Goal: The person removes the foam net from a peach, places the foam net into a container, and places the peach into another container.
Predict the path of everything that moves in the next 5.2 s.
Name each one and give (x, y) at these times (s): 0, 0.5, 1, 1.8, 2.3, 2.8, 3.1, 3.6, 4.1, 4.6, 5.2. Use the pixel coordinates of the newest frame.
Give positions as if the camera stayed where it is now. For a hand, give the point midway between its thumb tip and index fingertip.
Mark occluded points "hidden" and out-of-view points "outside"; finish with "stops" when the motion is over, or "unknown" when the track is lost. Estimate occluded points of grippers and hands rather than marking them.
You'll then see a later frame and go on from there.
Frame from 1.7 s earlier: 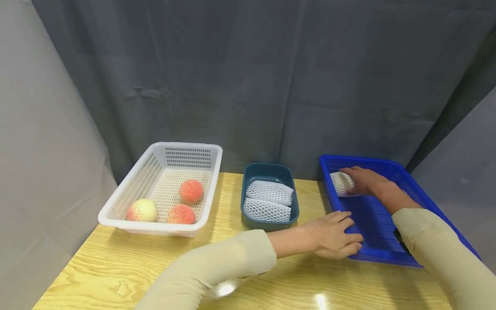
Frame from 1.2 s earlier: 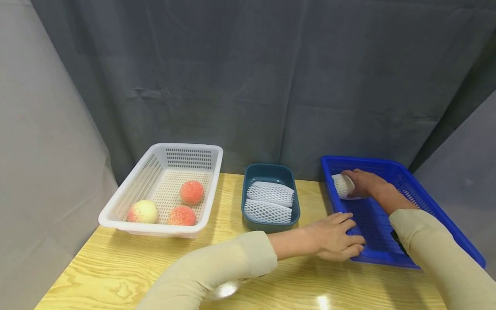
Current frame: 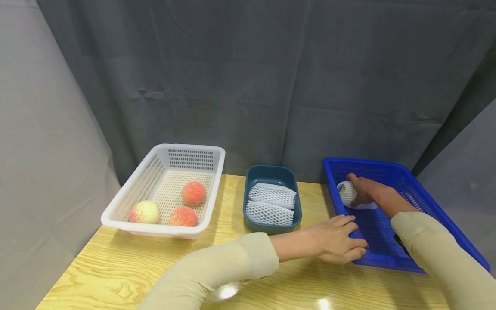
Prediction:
pale yellow peach with red blush: (351, 193) (351, 195) (357, 194) (353, 184) (355, 182) (353, 183) (348, 183) (339, 183) (325, 186) (314, 192) (301, 208)
white foam net: (350, 194) (351, 196) (357, 196) (352, 185) (353, 183) (350, 182) (345, 183) (336, 183) (323, 186) (312, 192) (299, 208)
left hand: (369, 248) (369, 248) (369, 248) (370, 246) (370, 246) (366, 237) (347, 222) (322, 208) (303, 201) (291, 201) (281, 207)
right hand: (354, 192) (355, 197) (362, 195) (357, 185) (358, 183) (355, 183) (351, 184) (343, 184) (330, 187) (319, 193) (304, 205)

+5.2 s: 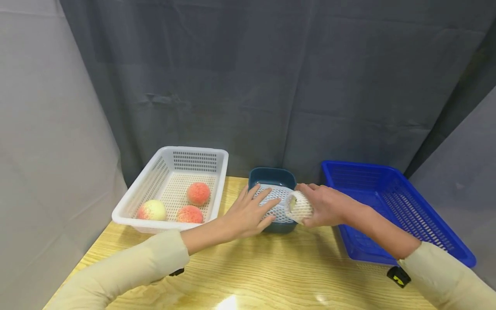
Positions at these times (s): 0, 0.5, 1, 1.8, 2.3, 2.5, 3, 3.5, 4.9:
pale yellow peach with red blush: (302, 208) (294, 224) (290, 238) (281, 254) (279, 254) (279, 254) (279, 253) (278, 250) (280, 244)
white foam net: (300, 208) (291, 224) (288, 238) (279, 255) (277, 254) (277, 255) (277, 253) (276, 250) (281, 244)
left hand: (283, 206) (280, 214) (278, 225) (272, 235) (270, 236) (270, 236) (270, 236) (269, 236) (262, 236)
right hand: (305, 205) (298, 221) (294, 236) (286, 251) (284, 250) (284, 249) (285, 249) (285, 246) (296, 241)

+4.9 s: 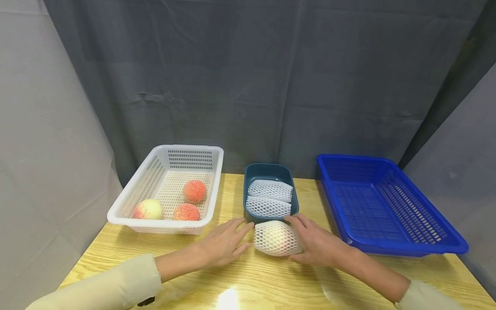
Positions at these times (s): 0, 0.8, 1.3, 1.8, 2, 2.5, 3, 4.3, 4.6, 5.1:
pale yellow peach with red blush: (277, 239) (275, 238) (273, 237) (275, 236) (276, 235) (277, 227) (272, 228) (259, 224) (252, 218) (248, 215)
white foam net: (277, 239) (273, 238) (270, 237) (272, 236) (273, 235) (275, 227) (272, 228) (273, 224) (272, 213) (265, 190)
left hand: (259, 231) (255, 236) (258, 234) (259, 229) (261, 228) (262, 224) (267, 224) (266, 225) (260, 219) (254, 216)
right hand: (292, 235) (282, 236) (280, 236) (283, 234) (284, 233) (286, 225) (281, 226) (287, 221) (287, 206) (281, 183)

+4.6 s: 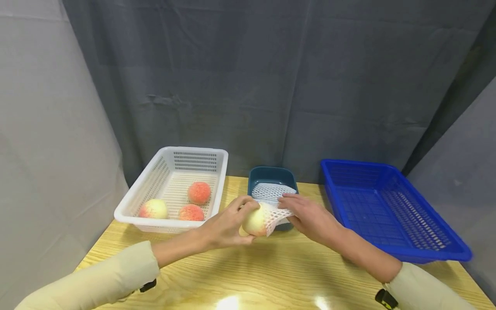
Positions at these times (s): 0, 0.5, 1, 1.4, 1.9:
pale yellow peach with red blush: (257, 220) (252, 217) (238, 214) (227, 209) (218, 203)
white foam net: (276, 215) (269, 192) (269, 177) (269, 177) (267, 186)
left hand: (264, 221) (258, 218) (245, 215) (234, 210) (225, 205)
right hand: (290, 208) (285, 186) (283, 175) (283, 174) (280, 181)

